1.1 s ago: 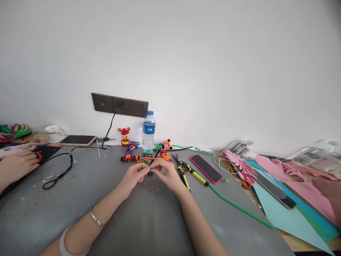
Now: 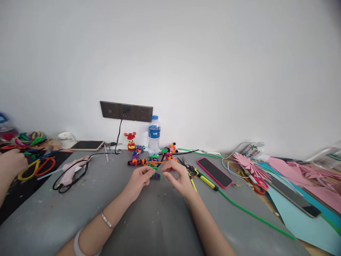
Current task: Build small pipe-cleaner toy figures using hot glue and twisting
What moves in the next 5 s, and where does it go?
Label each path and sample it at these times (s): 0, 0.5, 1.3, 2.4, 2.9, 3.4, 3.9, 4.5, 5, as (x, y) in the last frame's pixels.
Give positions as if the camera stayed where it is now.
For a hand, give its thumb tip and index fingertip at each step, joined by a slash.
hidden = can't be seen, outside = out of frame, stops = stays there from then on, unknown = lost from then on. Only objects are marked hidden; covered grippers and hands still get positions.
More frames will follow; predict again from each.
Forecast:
pink hot glue gun: (71, 171) (71, 171) (74, 166) (154, 145) (168, 171) (165, 174) stops
orange pipe cleaner with green tip: (158, 165) (158, 166) (156, 165) hidden (149, 160) stops
right hand: (163, 172)/(163, 173) (49, 220)/(48, 210) (58, 185)/(64, 177) (150, 158)/(143, 166) (165, 178)/(155, 177) (162, 180)/(153, 182) (161, 180)/(153, 183) stops

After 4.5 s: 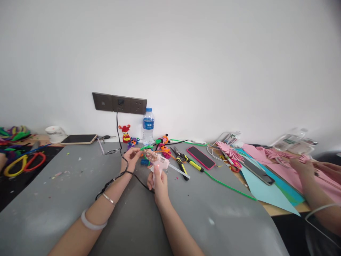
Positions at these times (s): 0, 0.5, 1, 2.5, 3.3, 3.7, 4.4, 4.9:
pink hot glue gun: (159, 161) (159, 162) (159, 161) (74, 151) (79, 170) stops
orange pipe cleaner with green tip: (145, 149) (146, 150) (145, 149) (148, 153) (142, 152) (149, 155) (152, 158) (152, 158)
left hand: (142, 151)/(141, 152) (143, 152)/(141, 152) (142, 151)/(141, 152) (145, 154)/(145, 156) (144, 151)/(144, 157) (150, 155)/(147, 158) (153, 161)/(150, 164) (153, 160)/(150, 163)
right hand: (156, 165)/(150, 170) (156, 166)/(149, 171) (156, 165)/(150, 170) (79, 171)/(89, 141) (136, 146)/(133, 141) (155, 148)/(155, 150) (154, 157)/(154, 161) (153, 157)/(154, 161)

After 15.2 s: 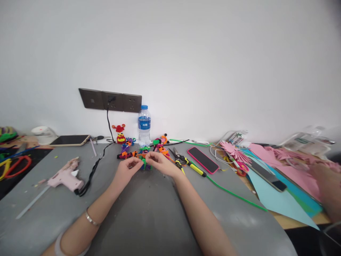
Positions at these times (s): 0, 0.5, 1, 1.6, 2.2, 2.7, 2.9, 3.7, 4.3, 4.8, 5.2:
right hand: (145, 160)/(147, 163) (144, 160)/(147, 163) (149, 154)/(150, 156) (148, 167)/(145, 163) (147, 169)/(147, 164) (147, 169)/(147, 163) (148, 170)/(146, 164) (145, 168)/(145, 162) stops

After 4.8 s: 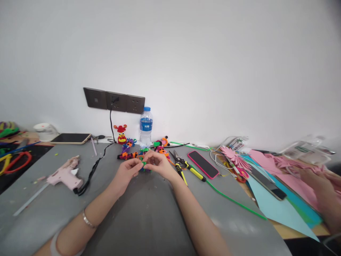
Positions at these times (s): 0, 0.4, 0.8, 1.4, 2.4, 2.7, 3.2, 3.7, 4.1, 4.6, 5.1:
orange pipe cleaner with green tip: (144, 164) (145, 164) (145, 164) (145, 163) (152, 155) (166, 146) (171, 144) (153, 154) (142, 164) stops
left hand: (144, 163)/(141, 168) (145, 163)/(142, 169) (145, 164)/(143, 169) (145, 163)/(141, 169) (131, 153)/(130, 146) (133, 157)/(135, 149) (129, 155)/(132, 153) (132, 157)/(133, 158) (140, 158)/(139, 164) (141, 159)/(140, 164) (143, 161)/(141, 166)
right hand: (144, 167)/(145, 162) (144, 167)/(145, 163) (146, 167)/(146, 163) (144, 167)/(146, 163) (155, 158)/(156, 155) (172, 146)/(172, 144) (175, 143)/(175, 143) (158, 154)/(159, 151) (142, 167)/(143, 164) (144, 164)/(145, 162) (145, 164)/(145, 162)

